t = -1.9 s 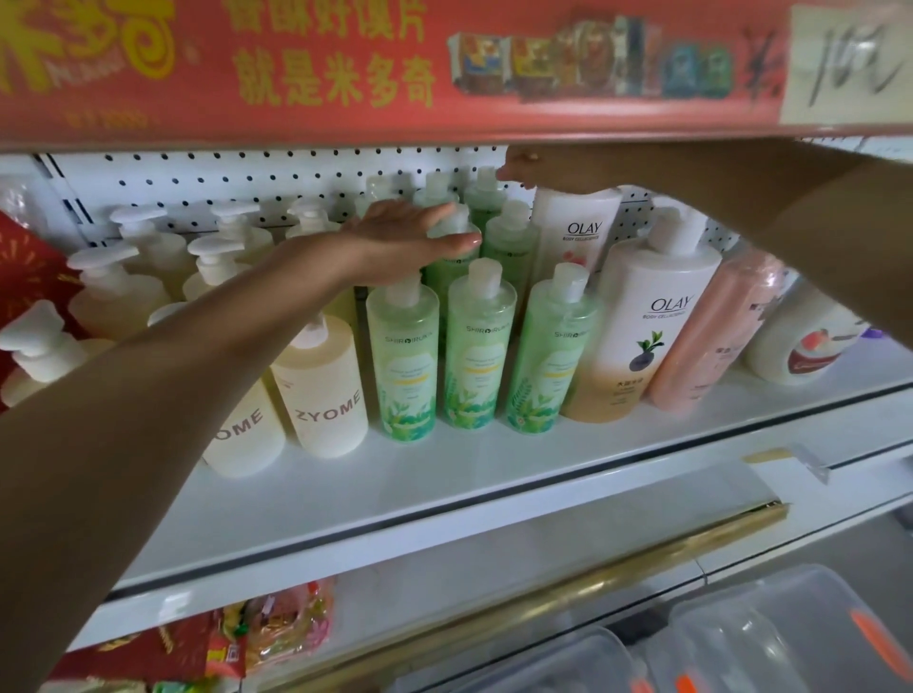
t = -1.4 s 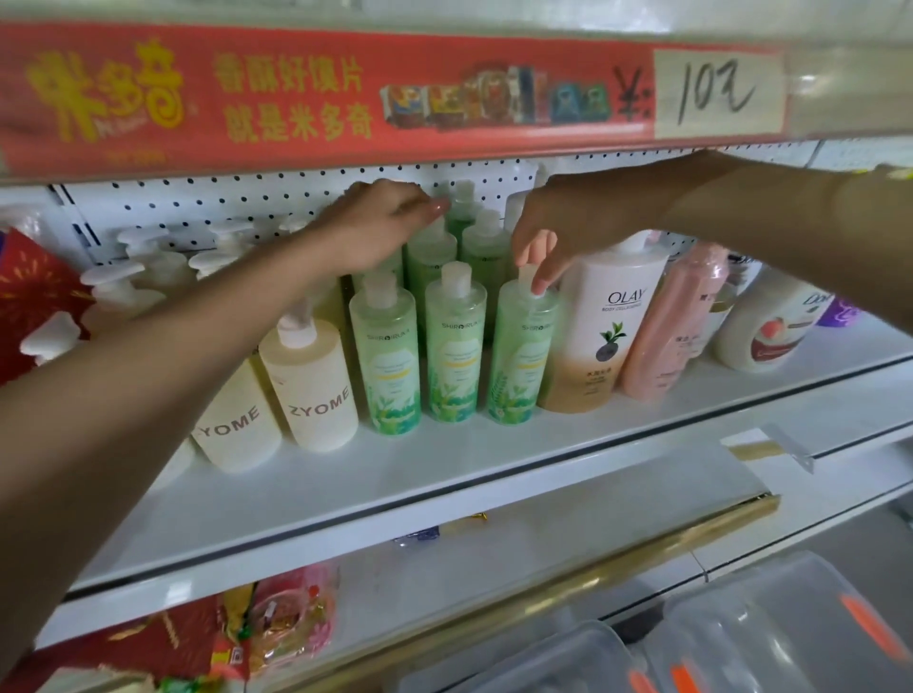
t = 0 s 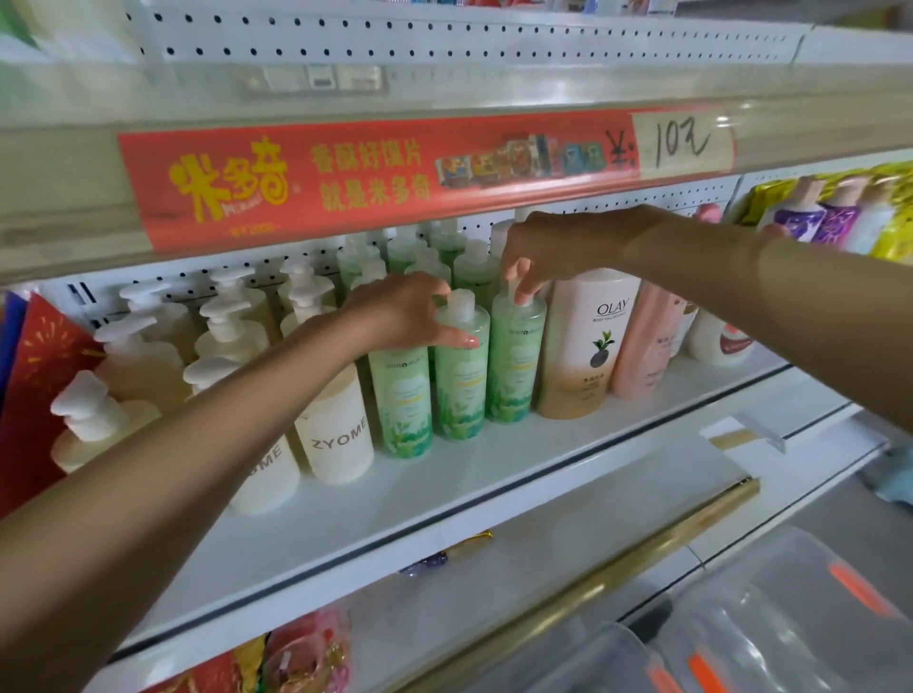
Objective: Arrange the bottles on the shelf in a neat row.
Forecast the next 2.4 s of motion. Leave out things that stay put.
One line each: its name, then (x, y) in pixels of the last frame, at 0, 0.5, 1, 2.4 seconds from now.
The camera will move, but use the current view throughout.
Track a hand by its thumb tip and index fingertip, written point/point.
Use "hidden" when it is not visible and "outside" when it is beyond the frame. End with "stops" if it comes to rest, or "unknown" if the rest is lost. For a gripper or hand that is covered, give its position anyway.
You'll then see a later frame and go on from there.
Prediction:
left hand: (481, 340)/(446, 295) (480, 345)/(443, 317) (522, 325)/(494, 256) (544, 338)/(504, 281)

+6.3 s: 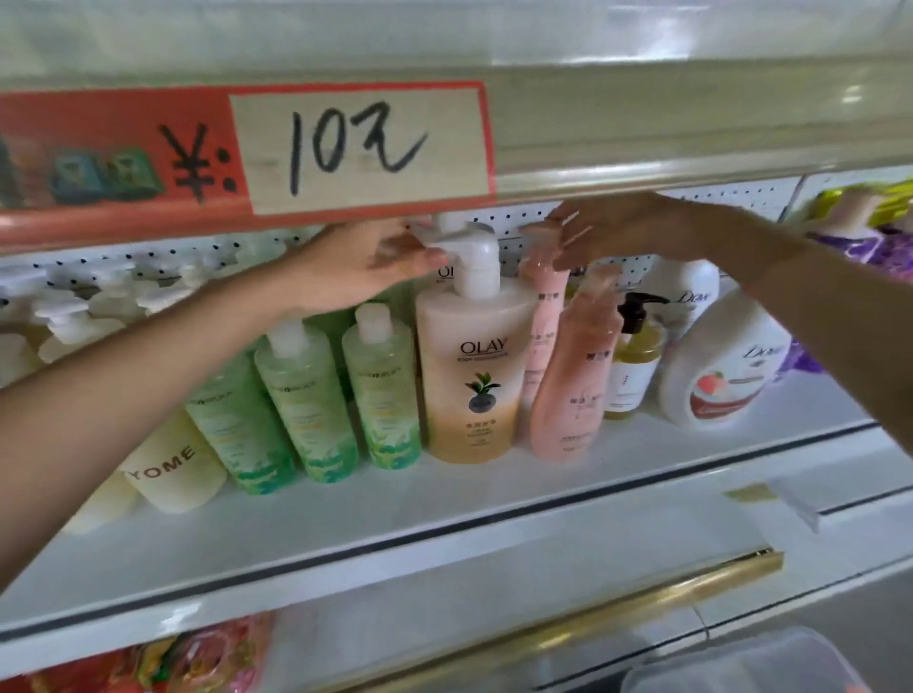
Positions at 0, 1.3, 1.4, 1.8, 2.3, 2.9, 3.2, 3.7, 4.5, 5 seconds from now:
pale pink curved pump bottle: (576, 374) (576, 374) (576, 374) (576, 374) (576, 374) (568, 369) (560, 359) (563, 368) stops
pale pink curved pump bottle: (542, 312) (534, 294) (534, 295) (532, 294) (540, 260) stops
left hand: (460, 263)/(448, 241) (492, 341)/(461, 314) (492, 344)/(465, 314) (489, 341)/(462, 313) (496, 344)/(469, 317) (490, 346)/(468, 311) (486, 344)/(473, 309) (477, 338)/(442, 277) (637, 424)/(577, 322) (624, 568)/(575, 407)
right hand: (554, 265)/(543, 244) (527, 276)/(525, 241) (526, 275)/(528, 245) (536, 274)/(526, 253) (647, 309)/(598, 259) (573, 358)/(570, 310) (562, 347)/(562, 307) (663, 331)/(640, 273) (839, 434)/(788, 361) (912, 550)/(847, 438)

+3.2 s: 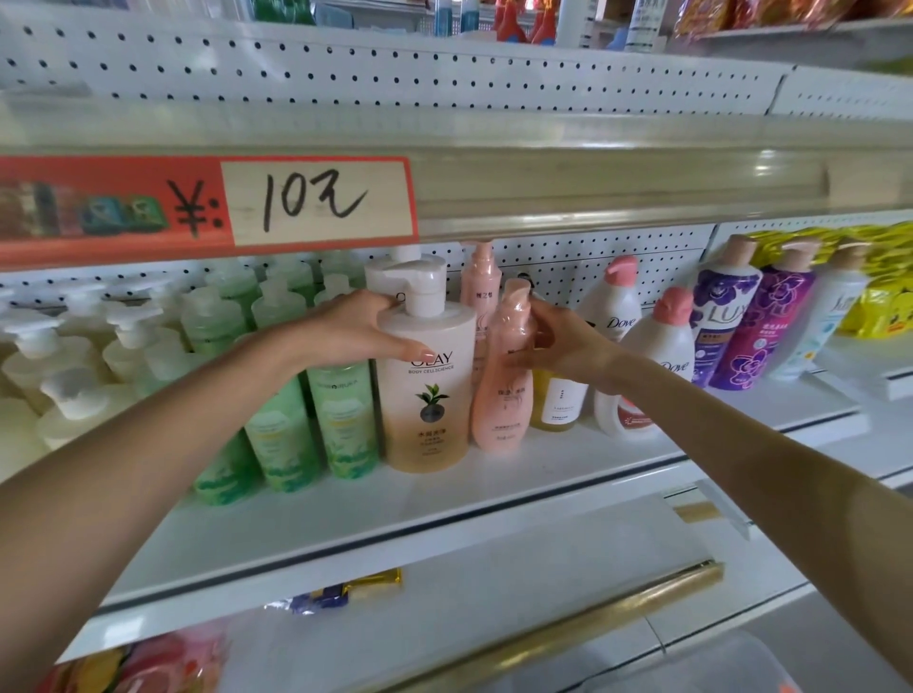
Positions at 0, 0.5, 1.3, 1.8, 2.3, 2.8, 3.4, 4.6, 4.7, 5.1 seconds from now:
left hand: (433, 359)/(424, 330) (425, 354)/(397, 302) (539, 414)/(498, 336) (522, 524)/(491, 402) (584, 396)/(553, 296) (602, 324)/(564, 245) (559, 335)/(523, 269) (559, 341)/(526, 268) stops
right hand: (502, 363)/(502, 329) (585, 350)/(566, 301) (706, 427)/(670, 370) (746, 509)/(705, 427) (677, 414)/(646, 349) (653, 408)/(618, 329) (542, 348)/(539, 322) (557, 354)/(555, 353) (557, 355)/(554, 353) (551, 333)/(547, 322)

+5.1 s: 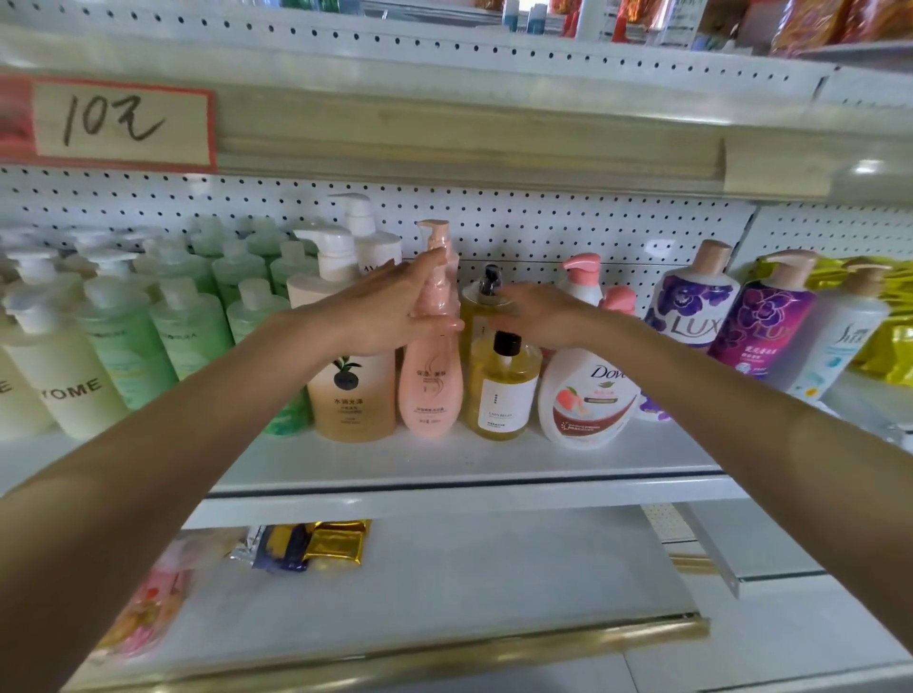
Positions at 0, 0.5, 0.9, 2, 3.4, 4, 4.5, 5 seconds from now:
yellow bottle with black pump: (484, 306) (484, 306) (487, 312) hidden (493, 314) (503, 306) stops
white Dove bottle with pink pump: (578, 289) (578, 289) (578, 289) (578, 289) (578, 289) (578, 289) (578, 289) (571, 313)
left hand: (464, 321)/(455, 245) (445, 324)/(450, 248) (451, 312)/(453, 236) unknown
right hand: (485, 319)/(490, 310) (489, 279)/(480, 240) (469, 283)/(470, 261) unknown

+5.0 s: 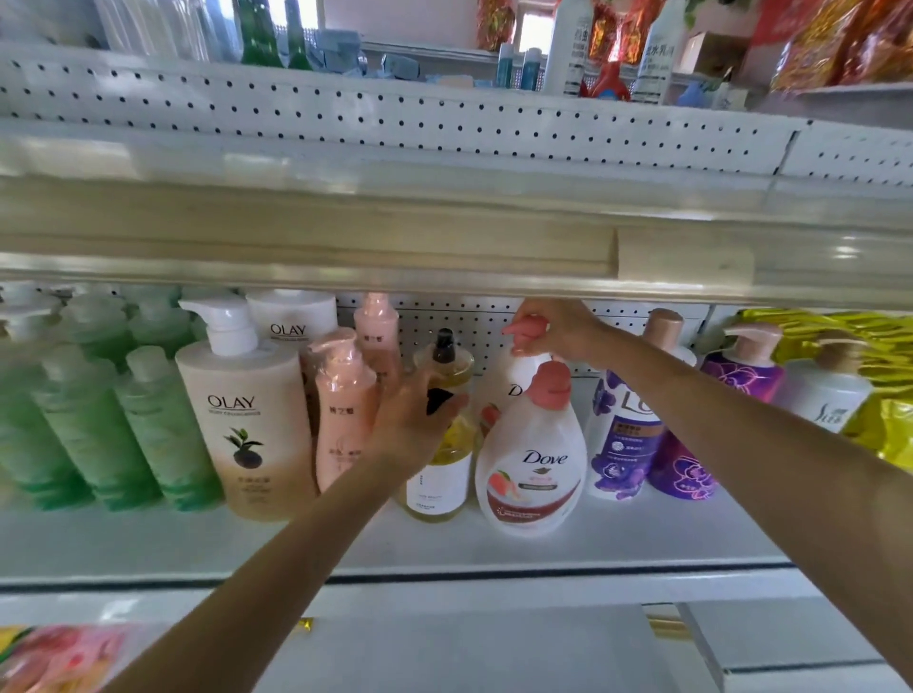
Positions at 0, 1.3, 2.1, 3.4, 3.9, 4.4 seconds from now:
white Dove bottle with pink pump: (511, 383) (515, 375) (516, 355) stops
white Dove bottle with pink pump: (532, 463) (532, 463) (529, 463) (545, 450) stops
white and purple Lux bottle: (631, 421) (631, 421) (631, 421) (631, 421) (631, 421) (649, 419)
left hand: (465, 395)/(452, 386) (455, 391)/(453, 385) (448, 394)/(454, 392) (460, 390)/(438, 375) (569, 419)/(499, 344) (584, 440)/(545, 384)
right hand: (513, 356)/(514, 332) (512, 328)/(506, 310) (530, 456)/(541, 395) (593, 493)/(601, 463) (664, 361)/(684, 314) (645, 389)/(626, 319)

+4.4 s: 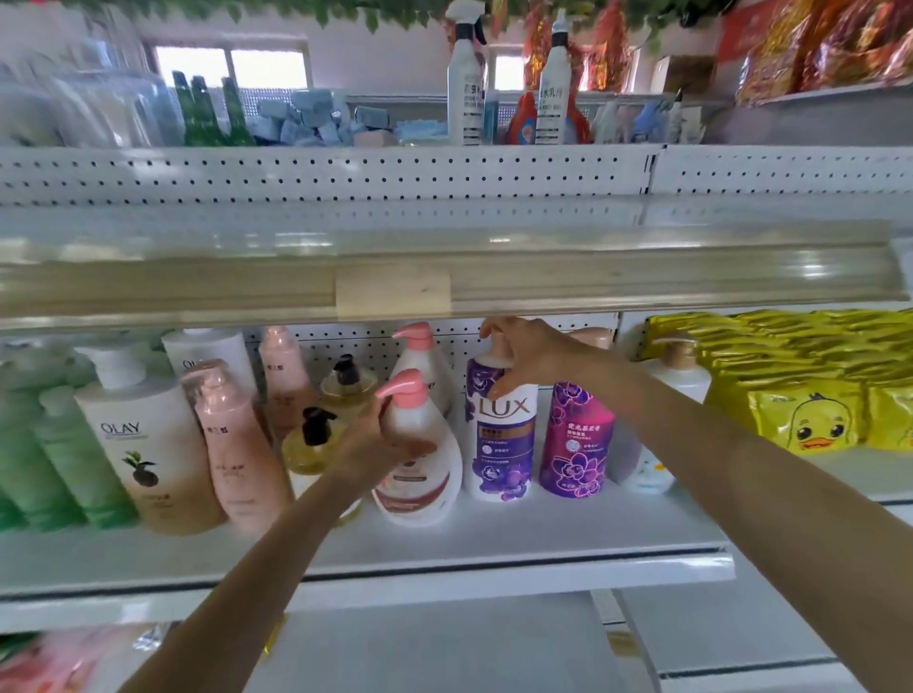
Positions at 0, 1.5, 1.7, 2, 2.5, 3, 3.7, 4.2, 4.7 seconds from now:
magenta floral pump bottle: (578, 430) (578, 430) (578, 430) (578, 430) (582, 426) (588, 435) (595, 439) stops
left hand: (438, 445)/(412, 397) (431, 445)/(388, 403) (427, 461)/(391, 438) (548, 435)/(485, 386) (546, 396)/(491, 356) (544, 396)/(490, 359) stops
right hand: (490, 396)/(481, 335) (495, 407)/(484, 329) (527, 377)/(519, 316) (591, 390)/(592, 317) (558, 386)/(576, 350) (565, 395)/(579, 359) (653, 381)/(648, 355) (665, 387)/(670, 362) (655, 394)/(658, 375)

